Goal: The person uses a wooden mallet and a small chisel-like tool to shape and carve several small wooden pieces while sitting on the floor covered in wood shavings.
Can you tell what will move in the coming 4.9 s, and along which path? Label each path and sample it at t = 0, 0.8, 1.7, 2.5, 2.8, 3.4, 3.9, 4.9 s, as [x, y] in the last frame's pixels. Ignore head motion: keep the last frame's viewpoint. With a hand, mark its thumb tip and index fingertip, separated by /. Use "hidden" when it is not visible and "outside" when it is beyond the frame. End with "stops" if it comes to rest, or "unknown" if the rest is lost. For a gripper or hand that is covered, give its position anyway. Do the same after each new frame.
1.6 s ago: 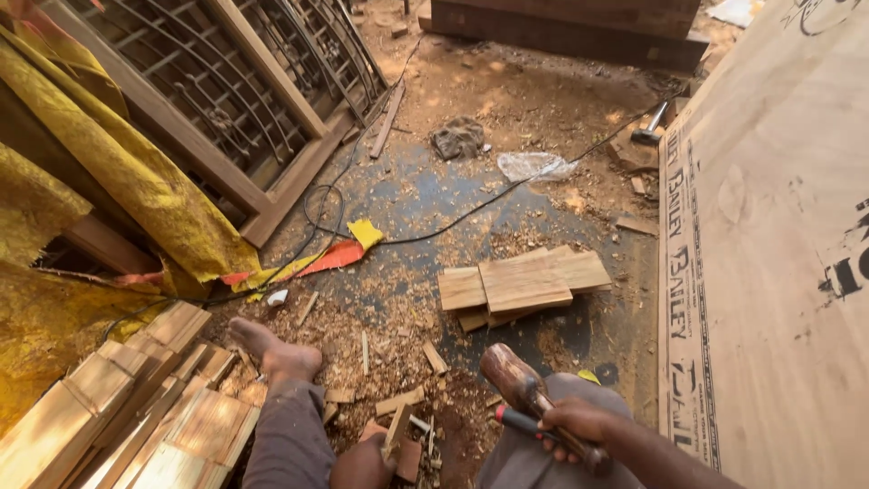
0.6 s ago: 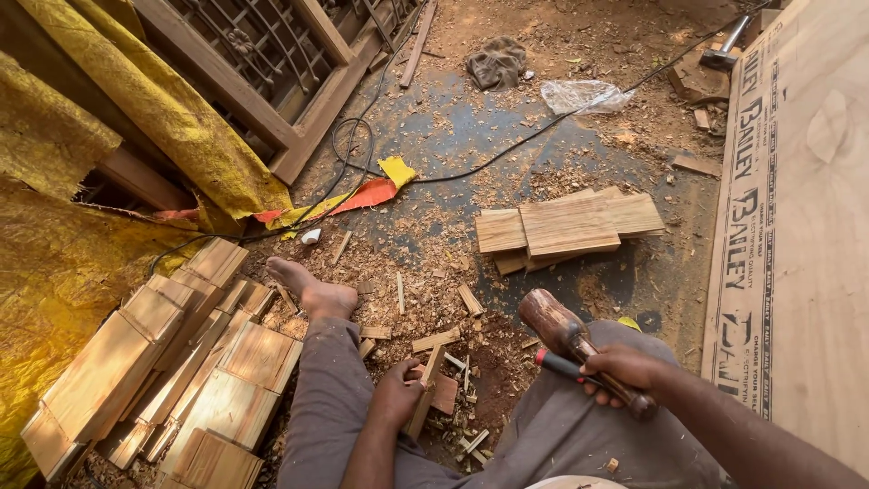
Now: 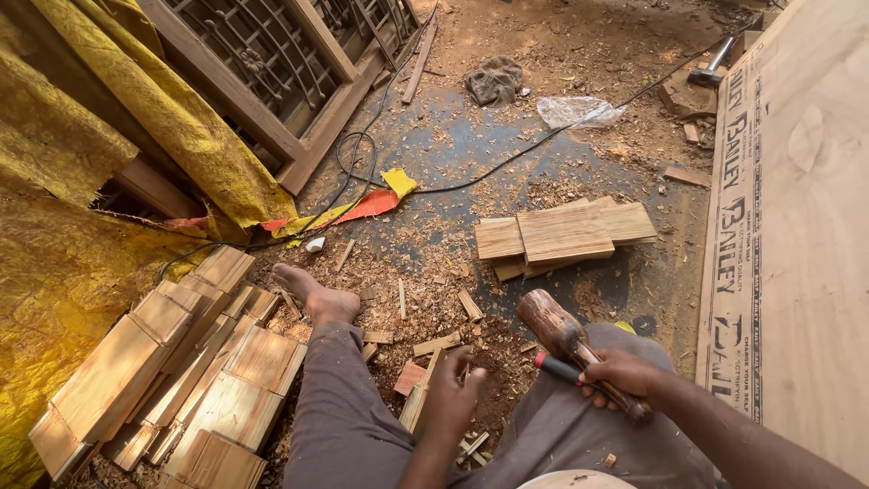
wooden mallet: [573, 346] [577, 353] [580, 368] [566, 365] [546, 316] [500, 327] [491, 307] [480, 304]
chisel with red and black handle: [561, 369] [440, 323] [387, 356] [402, 365] [416, 372] [421, 381] [427, 376] [415, 376]
left hand: [479, 372]/[467, 352] [432, 329]/[442, 316] [413, 350]/[404, 356] [431, 360]/[421, 368] [448, 364]/[430, 377] [453, 374]/[435, 385] [455, 370]/[439, 377] [443, 366]/[428, 378]
right hand: [584, 377]/[582, 375] [596, 388]/[587, 379] [602, 399]/[590, 394] [587, 417]/[581, 393] [559, 376]/[545, 351] [523, 386]/[523, 385] [522, 386]/[517, 372] [518, 366]/[512, 352]

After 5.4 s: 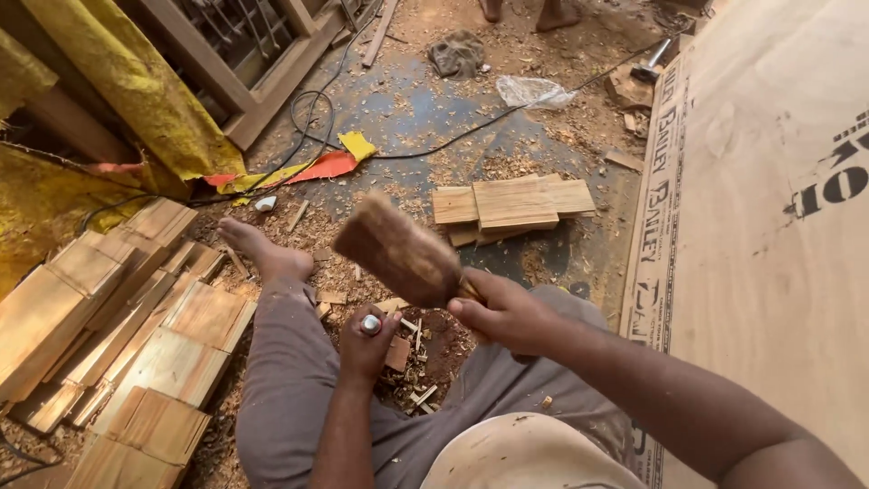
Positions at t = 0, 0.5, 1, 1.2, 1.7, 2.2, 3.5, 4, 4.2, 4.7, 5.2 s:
wooden mallet: [421, 266] [415, 282] [457, 329] [510, 329] [525, 323] [531, 319] [514, 265] [534, 338] [524, 287] [443, 371] [539, 325]
chisel with red and black handle: [371, 326] [367, 320] [364, 333] [308, 345] [354, 338] [403, 283] [410, 287] [350, 338] [358, 349] [351, 373] [364, 319]
left hand: [397, 317]/[381, 330] [395, 314]/[382, 321] [375, 319]/[372, 323] [327, 318]/[322, 326] [377, 329]/[366, 323] [423, 287]/[410, 276] [432, 296]/[421, 276] [378, 326]/[364, 331] [389, 339]/[378, 343] [366, 353]/[365, 349] [387, 322]/[369, 308]
right hand: [452, 310]/[454, 301] [444, 319]/[447, 304] [488, 357]/[493, 334] [525, 358]/[539, 346] [528, 354]/[546, 361] [537, 350]/[553, 359] [497, 283]/[505, 255] [523, 364]/[532, 326] [511, 324]/[515, 294] [478, 394]/[466, 344] [534, 359]/[550, 339]

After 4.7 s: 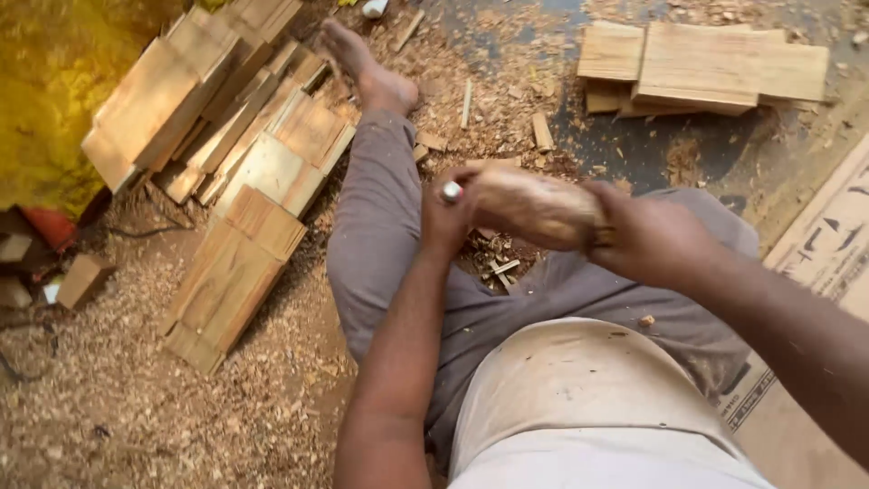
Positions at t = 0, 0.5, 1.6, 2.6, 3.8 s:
wooden mallet: [557, 217] [690, 191] [638, 177] [595, 200] [671, 182]
chisel with red and black handle: [451, 193] [477, 136] [497, 136] [415, 180] [545, 150]
left hand: [471, 175]/[470, 171] [503, 146]/[485, 124] [529, 150]/[518, 136] [425, 154]/[423, 153] [562, 163]/[550, 139]
right hand: [591, 251]/[593, 194] [667, 230]/[695, 211] [628, 225]/[648, 180] [608, 234]/[629, 198] [647, 207]/[645, 203]

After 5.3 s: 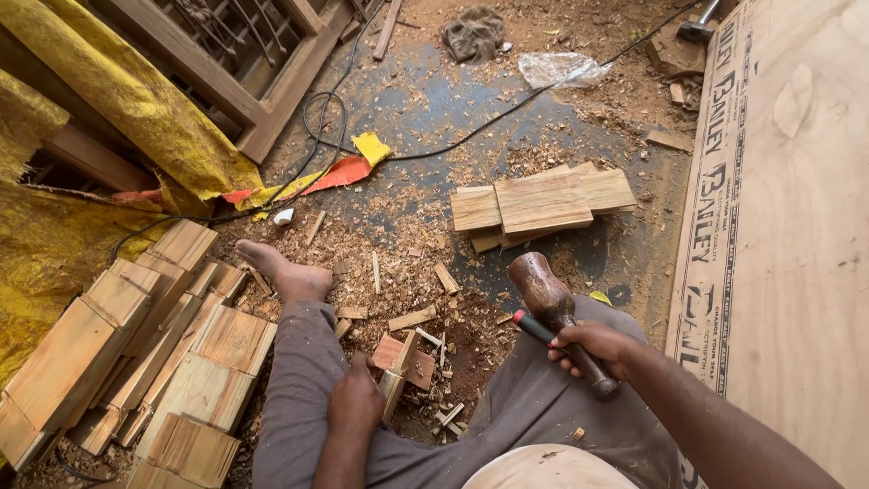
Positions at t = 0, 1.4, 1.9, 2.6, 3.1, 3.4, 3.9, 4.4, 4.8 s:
wooden mallet: [559, 315] [562, 310] [564, 311] [570, 312] [567, 315] [565, 315] [563, 315] [588, 305] [560, 321]
chisel with red and black handle: [536, 329] [540, 324] [541, 325] [547, 323] [545, 328] [542, 327] [541, 328] [563, 321] [540, 337]
left hand: [364, 375]/[362, 360] [365, 383]/[362, 380] [385, 386]/[376, 390] [367, 367]/[372, 374] [400, 387]/[397, 366] [405, 385]/[404, 371] [405, 388]/[399, 373] [346, 346]/[337, 339] [247, 487]/[247, 484]
right hand: [560, 340]/[556, 342] [563, 335]/[560, 334] [564, 336]/[560, 338] [571, 334]/[566, 339] [569, 336]/[563, 343] [566, 338]/[562, 344] [566, 339]/[561, 345] [586, 337]/[582, 349] [568, 350]/[561, 355]

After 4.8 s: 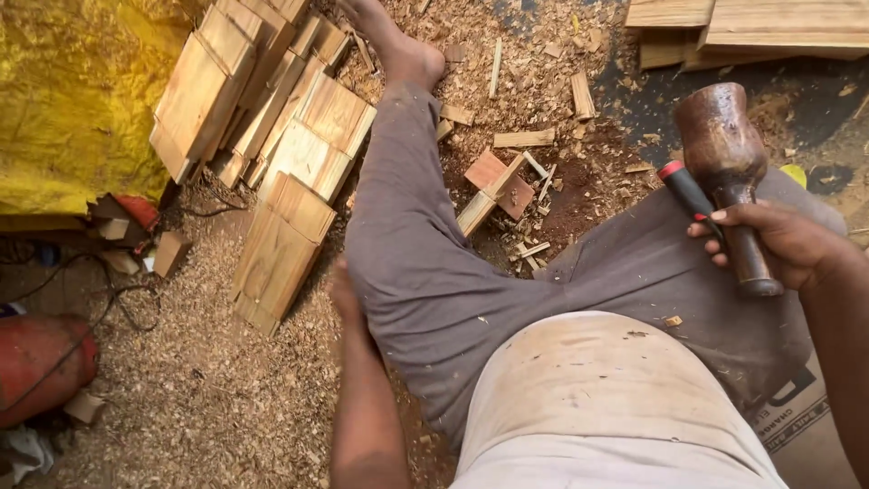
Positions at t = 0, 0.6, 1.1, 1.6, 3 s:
notched wooden board: [490, 196] [503, 203] [499, 177] [496, 165] [516, 166]
left hand: [352, 249]/[352, 247] [415, 258]/[411, 257] [405, 265]/[397, 261] [364, 197]/[345, 180] [524, 147]/[510, 150]
right hand: [721, 217]/[706, 221] [722, 219]/[706, 229] [726, 219]/[710, 230] [720, 203]/[702, 217] [714, 193]/[700, 203]

